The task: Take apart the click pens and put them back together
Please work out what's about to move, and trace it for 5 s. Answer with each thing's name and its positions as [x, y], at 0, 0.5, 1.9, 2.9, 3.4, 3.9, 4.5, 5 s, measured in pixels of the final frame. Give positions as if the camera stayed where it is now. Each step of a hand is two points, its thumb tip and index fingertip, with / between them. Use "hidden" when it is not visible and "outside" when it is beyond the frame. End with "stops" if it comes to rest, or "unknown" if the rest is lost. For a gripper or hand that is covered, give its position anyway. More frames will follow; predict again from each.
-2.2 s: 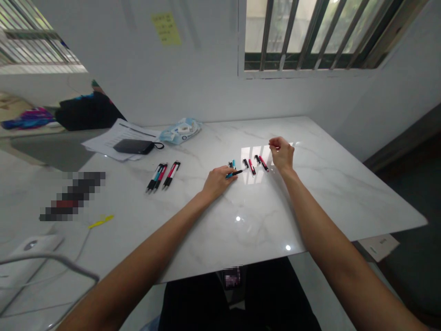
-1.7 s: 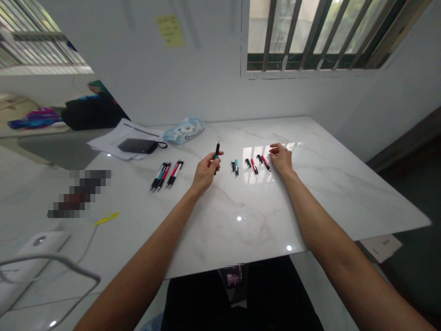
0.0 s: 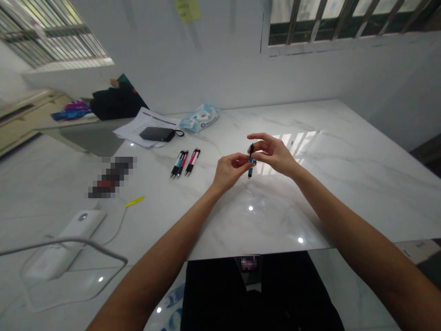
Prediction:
blue click pen barrel: [251, 166] [251, 166] [247, 160] [246, 159] [223, 154] [221, 151] [228, 155] [233, 160]
black pen grip section: [252, 149] [253, 147] [297, 141] [295, 145] stops
thin ink refill: hidden hidden [248, 145] [253, 136] [243, 165] [306, 155] hidden hidden
left hand: [256, 162]/[252, 161] [258, 164]/[253, 161] [250, 160]/[249, 158] [248, 162]/[249, 161] [241, 148]/[238, 153] [241, 148]/[237, 147] [248, 152]/[246, 151] [254, 158]/[246, 158]
right hand: [250, 156]/[248, 139] [250, 154]/[248, 137] [297, 143]/[296, 137] [249, 142]/[249, 142] [236, 161]/[237, 164] [307, 146]/[306, 145] [303, 152]/[297, 147] [268, 159]/[266, 152]

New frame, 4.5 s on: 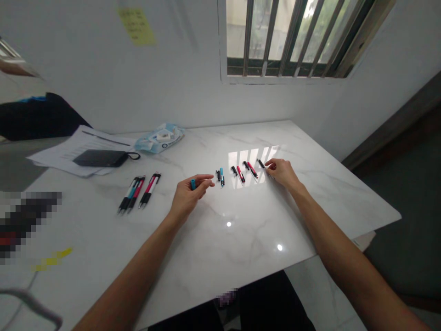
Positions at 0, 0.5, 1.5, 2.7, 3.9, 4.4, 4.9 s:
blue click pen barrel: [193, 185] [197, 189] [203, 197] [261, 152] [270, 168] [268, 167] [270, 172]
left hand: [214, 180]/[213, 178] [221, 186]/[214, 184] [212, 182]/[217, 176] [221, 188]/[219, 184] [218, 186]/[215, 183] [222, 189]/[220, 186] [224, 195]/[223, 186]
right hand: [269, 170]/[264, 166] [236, 184]/[233, 176] [260, 165]/[255, 162] [262, 158]/[267, 158] [273, 168]/[272, 168] [264, 169]/[263, 165] [220, 198]/[221, 192]

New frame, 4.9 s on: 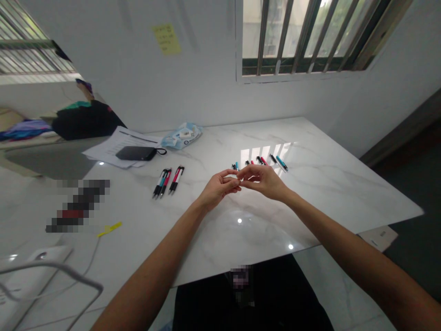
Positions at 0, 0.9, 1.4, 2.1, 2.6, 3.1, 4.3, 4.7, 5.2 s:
red click pen barrel: [176, 175] [177, 172] [178, 171] [208, 158] [232, 171] [231, 182] [234, 180] [229, 187] [226, 181]
black pen grip section: [172, 187] hidden hidden [217, 155] [241, 166] [237, 176] [239, 175] [235, 175] [230, 164]
left hand: [241, 182]/[239, 175] [192, 167]/[193, 163] [175, 177]/[177, 167] [207, 160]/[200, 158] [231, 173]/[227, 173] [241, 179]/[241, 177] [238, 173]/[239, 181] [236, 172]/[238, 180] [232, 171]/[235, 169]
right hand: [239, 183]/[239, 179] [277, 164]/[274, 160] [273, 162]/[269, 161] [263, 166]/[260, 165] [241, 157]/[252, 171] [235, 166]/[248, 180] [236, 167]/[243, 172] [240, 165]/[240, 156] [286, 175]/[282, 167]

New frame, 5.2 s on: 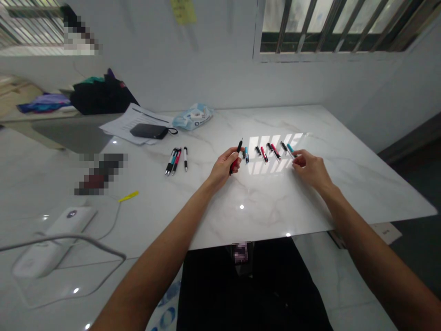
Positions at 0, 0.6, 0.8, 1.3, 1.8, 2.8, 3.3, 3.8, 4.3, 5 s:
red click pen barrel: [234, 161] [240, 165] [239, 164] [240, 164] [240, 163] [241, 164] [241, 164] [244, 165] [243, 165] [241, 163]
black pen grip section: [239, 146] [248, 148] [249, 148] [245, 146] [244, 144] [244, 144] [244, 144] [251, 135] [279, 119] [297, 166]
left hand: [240, 154]/[243, 152] [250, 161]/[245, 161] [247, 160]/[243, 161] [247, 157]/[245, 157] [246, 156]/[244, 156] [247, 157]/[245, 155] [247, 157]/[245, 155] [251, 160]/[249, 158] [248, 160]/[247, 158] [246, 158]/[245, 157]
right hand: [293, 163]/[290, 154] [236, 152]/[258, 159] [231, 148]/[250, 157] [238, 152]/[239, 149] [241, 151]/[239, 139] [241, 151]/[240, 138] [240, 151]/[241, 140] [248, 140]/[249, 126] [274, 124]/[278, 109] [298, 171]/[296, 163]

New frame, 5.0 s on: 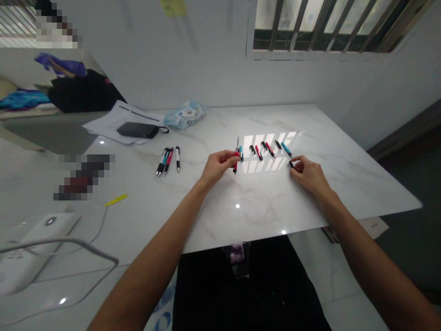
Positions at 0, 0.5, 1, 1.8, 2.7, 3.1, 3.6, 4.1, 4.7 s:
red click pen barrel: [236, 163] [237, 164] [239, 166] [224, 157] [224, 156] [226, 159] [232, 163] stops
thin ink refill: [238, 144] [238, 145] [248, 147] [244, 169] [297, 169] [299, 174] stops
left hand: [241, 158]/[240, 156] [242, 158]/[241, 156] [245, 163]/[245, 163] [242, 157]/[239, 158] [241, 160]/[236, 158] [242, 160]/[238, 159] [249, 168]/[245, 161] [252, 169]/[249, 163] [239, 156]/[241, 154]
right hand: [292, 169]/[290, 161] [283, 164]/[282, 161] [247, 148]/[246, 150] [246, 173]/[244, 177] [304, 176]/[301, 174] [302, 175]/[299, 173] [250, 176]/[243, 165] [253, 173]/[247, 170] [293, 170]/[286, 166]

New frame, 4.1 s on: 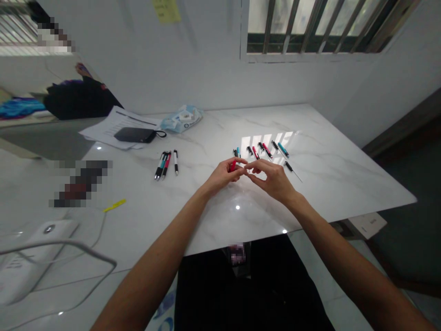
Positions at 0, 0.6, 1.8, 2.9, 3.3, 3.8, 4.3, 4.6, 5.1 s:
red click pen barrel: [232, 166] [230, 167] [249, 161] [295, 169] stops
left hand: [249, 170]/[247, 165] [237, 158]/[239, 156] [245, 169]/[242, 165] [242, 167]/[240, 165] [247, 174]/[245, 166] [251, 191]/[259, 174] [247, 174]/[250, 167] [239, 167]/[240, 164] [182, 159]/[183, 153]
right hand: [251, 174]/[245, 171] [290, 170]/[283, 166] [256, 154]/[258, 153] [299, 170]/[300, 172] [274, 175]/[273, 170] [250, 190]/[250, 188] [299, 172]/[295, 169] [296, 174]/[292, 171] [245, 157]/[240, 161]

